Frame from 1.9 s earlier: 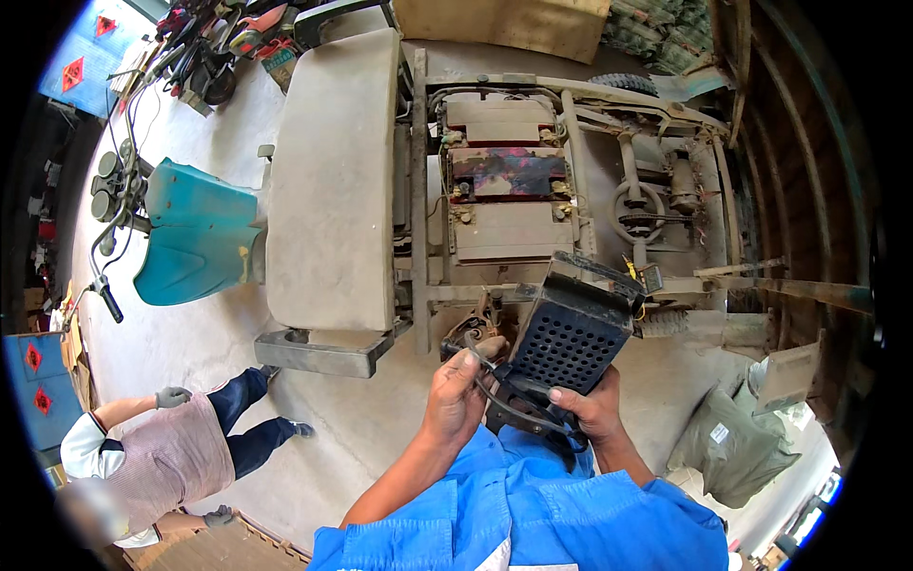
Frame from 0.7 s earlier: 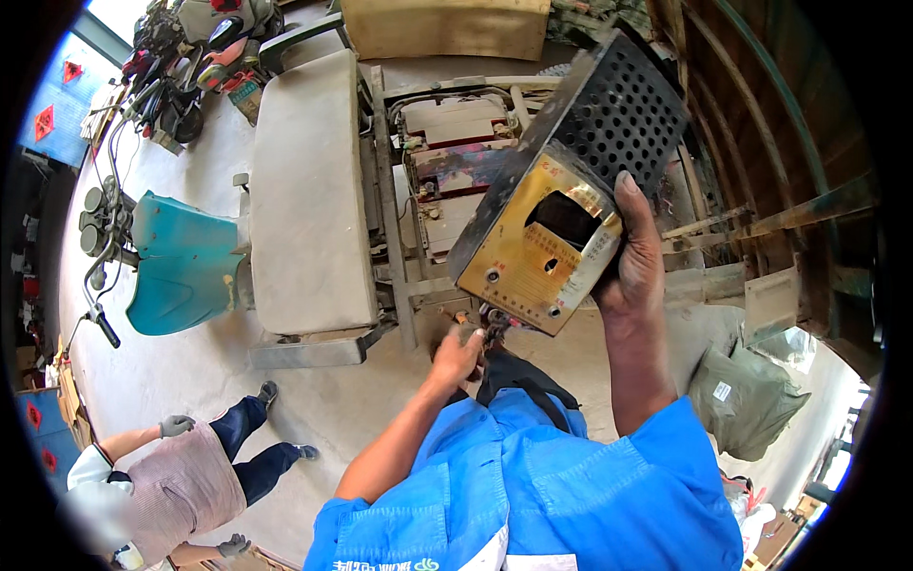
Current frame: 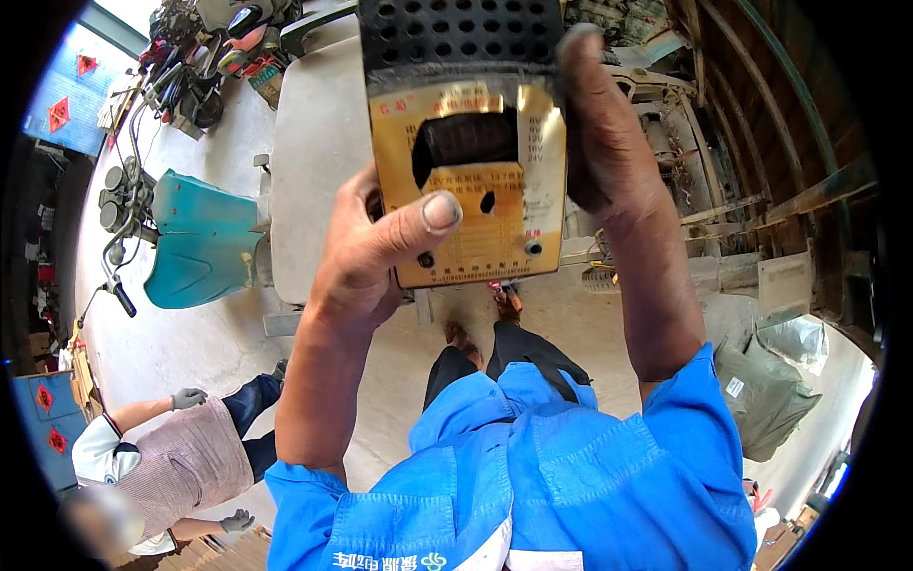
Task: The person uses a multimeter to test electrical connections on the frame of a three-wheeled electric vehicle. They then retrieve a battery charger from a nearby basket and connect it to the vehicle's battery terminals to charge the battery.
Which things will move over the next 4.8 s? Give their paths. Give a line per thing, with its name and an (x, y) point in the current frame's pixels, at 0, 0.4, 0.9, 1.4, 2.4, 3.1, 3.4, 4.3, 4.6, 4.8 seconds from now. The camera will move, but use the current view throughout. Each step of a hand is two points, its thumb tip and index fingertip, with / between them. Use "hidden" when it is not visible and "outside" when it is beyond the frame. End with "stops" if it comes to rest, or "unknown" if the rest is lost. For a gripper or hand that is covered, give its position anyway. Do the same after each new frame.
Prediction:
black and yellow battery tester: (464, 121) (437, 76) (389, 76) (330, 69) (228, 175) (241, 160) (251, 145) (264, 127) (263, 137) (260, 152)
black cable clamp: hidden hidden hidden (500, 283) (515, 322) (506, 259) (465, 254) (485, 227) (479, 247) (479, 260)
cable clamp with orange sleeve: hidden hidden hidden hidden (465, 253) (465, 253) (465, 253) (465, 253) (451, 226) (448, 237)
left hand: (446, 213)/(449, 157) (329, 117)/(380, 51) (270, 153)/(342, 77) (245, 110)/(303, 41) (181, 317)/(203, 220) (198, 317)/(216, 228) (222, 272)/(246, 217) (328, 166)/(338, 179) (349, 177)/(352, 192) (355, 190)/(353, 207)
right hand: (571, 43)/(493, 63) (523, 246)/(527, 255) (485, 237)/(491, 242) (483, 267)/(483, 274) (515, 319)/(513, 324) (524, 265)/(518, 259) (475, 243)/(464, 252) (464, 232)/(470, 240) (450, 253)/(450, 258) (446, 266)/(455, 275)

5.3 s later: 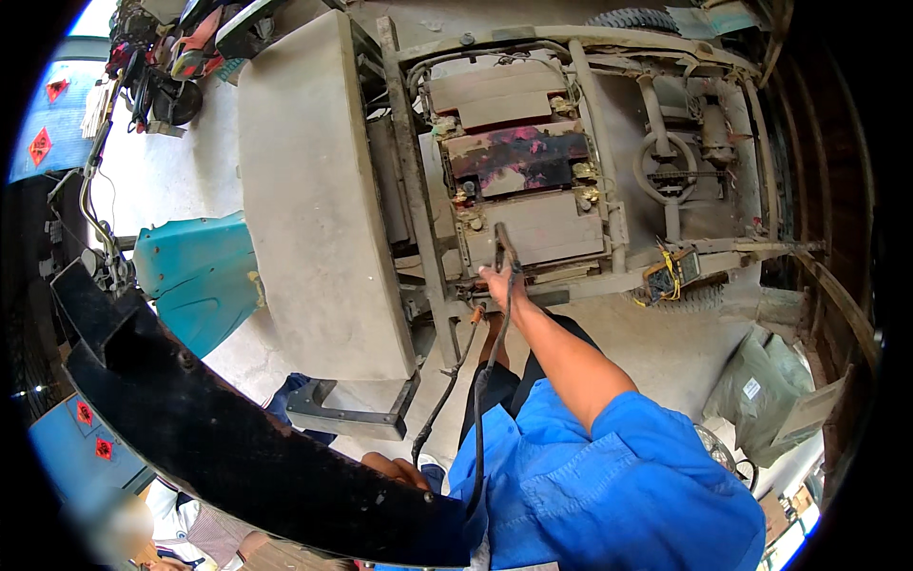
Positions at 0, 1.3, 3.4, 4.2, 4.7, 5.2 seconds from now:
black and yellow battery tester: (235, 450) (252, 423) (292, 420) (281, 417) (261, 421) (265, 408)
black cable clamp: (504, 250) (537, 221) (581, 49) (609, 58) (615, 70) (617, 64)
cable clamp with orange sleeve: (478, 297) (483, 263) (289, 108) (363, 109) (384, 131) (412, 118)
left hand: (380, 484)/(382, 471) (340, 469)/(353, 441) (354, 495)/(373, 438) (344, 486)/(368, 419) (346, 524)/(369, 451) (351, 515)/(373, 430)
right hand: (481, 270)/(493, 273) (504, 245)/(500, 240) (550, 97)/(560, 66) (565, 108)/(579, 81) (575, 102)/(585, 78) (575, 90)/(582, 68)

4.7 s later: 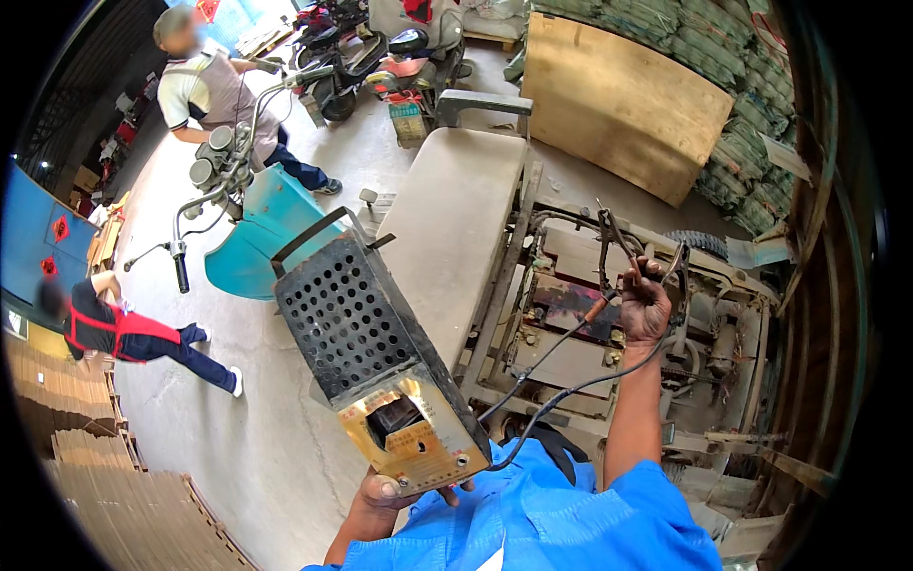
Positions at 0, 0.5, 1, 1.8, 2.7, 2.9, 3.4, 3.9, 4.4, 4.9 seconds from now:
black and yellow battery tester: (374, 364) (363, 362) (356, 373) (361, 367) (361, 370) (362, 371) (371, 345) (422, 345) (433, 352) (425, 365)
black cable clamp: (676, 271) (678, 269) (676, 265) (680, 277) (681, 257) (678, 251) (624, 353) (612, 394) (576, 392) (527, 374)
cable clamp with orange sleeve: (609, 248) (606, 249) (610, 255) (620, 258) (621, 251) (602, 198) stops
left hand: (394, 482)/(443, 433) (381, 485)/(437, 427) (365, 491)/(426, 428) (371, 488)/(433, 428) (369, 489)/(430, 430) (366, 489)/(430, 432) (399, 459)/(432, 389) (447, 470)/(471, 400) (457, 468)/(474, 410) (447, 474)/(461, 416)
right hand: (647, 283)/(658, 271) (648, 276)/(658, 264) (648, 278)/(656, 268) (649, 282)/(659, 274) (648, 260)/(654, 248) (645, 255)/(649, 244) (614, 355)/(616, 359) (605, 394)/(599, 399) (574, 396)/(566, 402) (526, 380)/(518, 390)

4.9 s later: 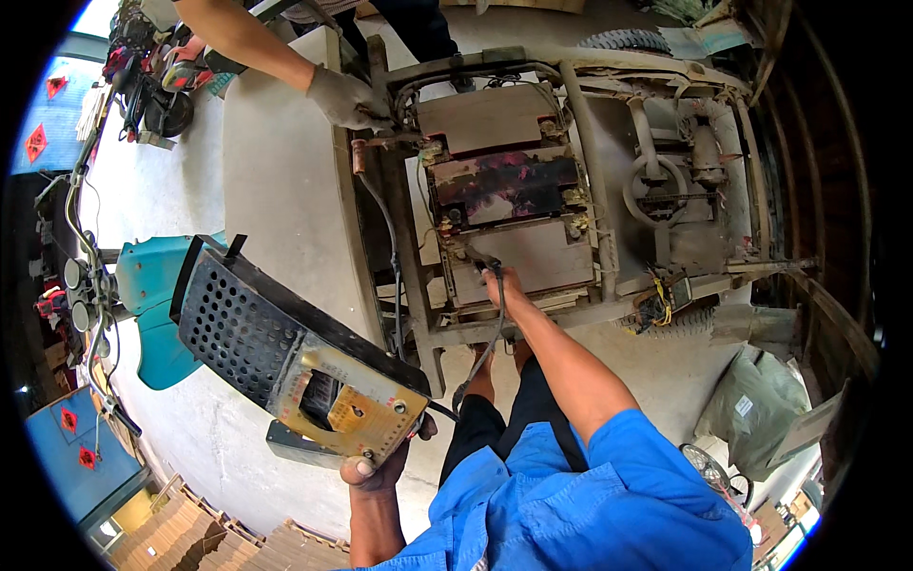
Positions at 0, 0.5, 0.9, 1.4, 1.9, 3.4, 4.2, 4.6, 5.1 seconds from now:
black and yellow battery tester: (300, 357) (302, 358) (323, 350) (333, 345) (337, 342) (332, 315) (329, 318) (333, 314) (337, 308)
black cable clamp: (482, 263) (520, 262) (591, 260) (587, 256) (589, 256) (596, 243) stops
left hand: (367, 468)/(377, 382) (367, 475)/(379, 390) (383, 469)/(395, 390) (394, 462)/(404, 389) (397, 456)/(409, 386) (402, 438)/(428, 373) (398, 438)/(424, 364) (401, 434)/(421, 366) (394, 428)/(426, 362)
right hand: (484, 270)/(481, 284) (514, 271)/(513, 277) (583, 266)/(575, 268) (581, 260)/(574, 262) (582, 259)/(584, 263) (592, 251)/(590, 258) stops

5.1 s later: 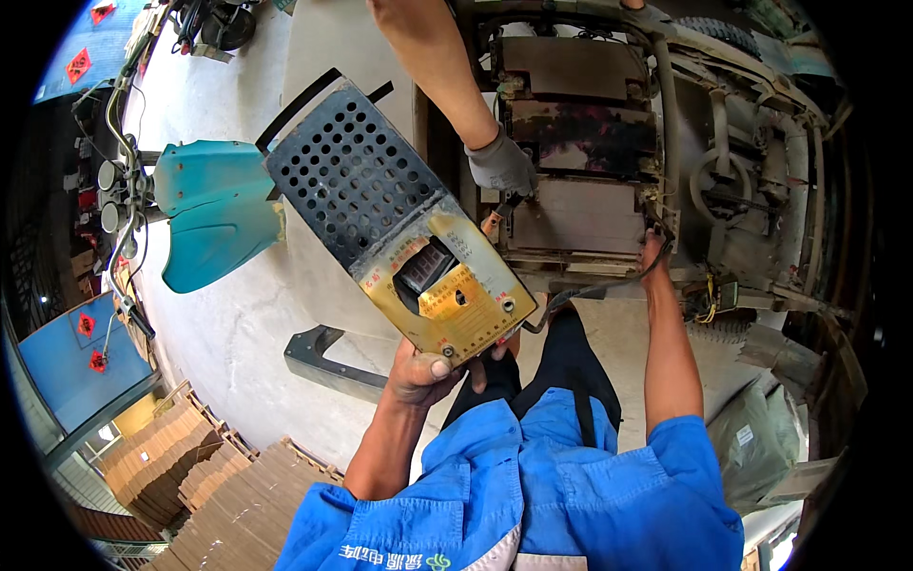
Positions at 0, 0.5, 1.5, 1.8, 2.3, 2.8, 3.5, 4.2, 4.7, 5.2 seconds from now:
left hand: (441, 369)/(483, 301) (435, 367)/(476, 299) (428, 362)/(475, 305) (430, 358)/(472, 298) (429, 357)/(472, 298) (431, 359)/(469, 299) (428, 357)/(466, 300) (428, 359)/(465, 298) (429, 361)/(468, 303) (449, 358)/(478, 293)

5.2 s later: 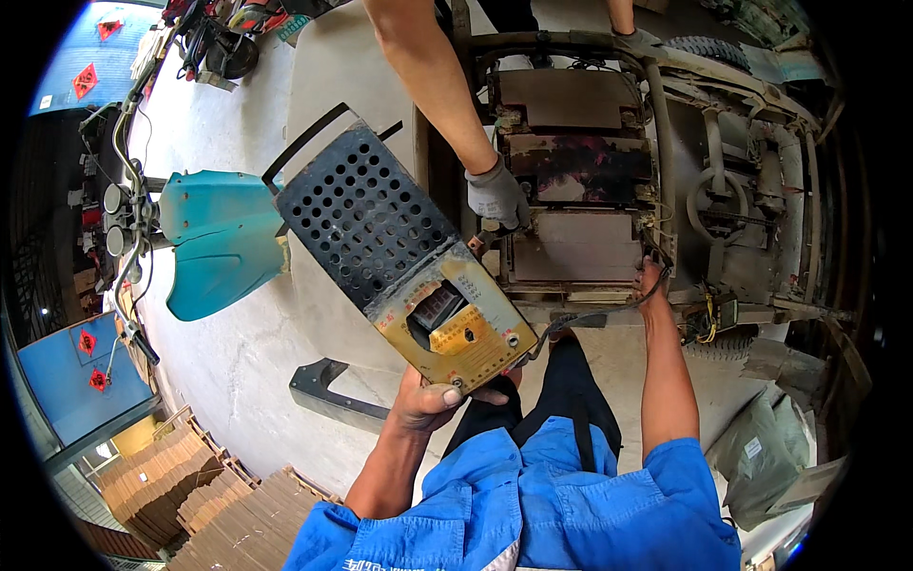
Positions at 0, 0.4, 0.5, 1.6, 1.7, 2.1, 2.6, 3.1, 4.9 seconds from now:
black and yellow battery tester: (405, 264) (394, 264) (390, 265) (376, 263) (379, 261) (381, 255) (377, 252) stops
black cable clamp: (653, 253) (651, 253) (650, 247) (655, 218) (656, 217) (653, 214) (652, 211) (658, 213) (660, 214)
left hand: (454, 392)/(481, 328) (437, 397)/(469, 338) (431, 401)/(463, 340) (439, 393)/(459, 318) (442, 392)/(461, 316) (440, 384)/(462, 315) (434, 386)/(456, 317) (432, 377)/(463, 318) (444, 388)/(468, 321)
right hand: (646, 256)/(640, 262) (646, 256)/(641, 261) (645, 252)/(640, 256) (647, 216)/(639, 221) stops

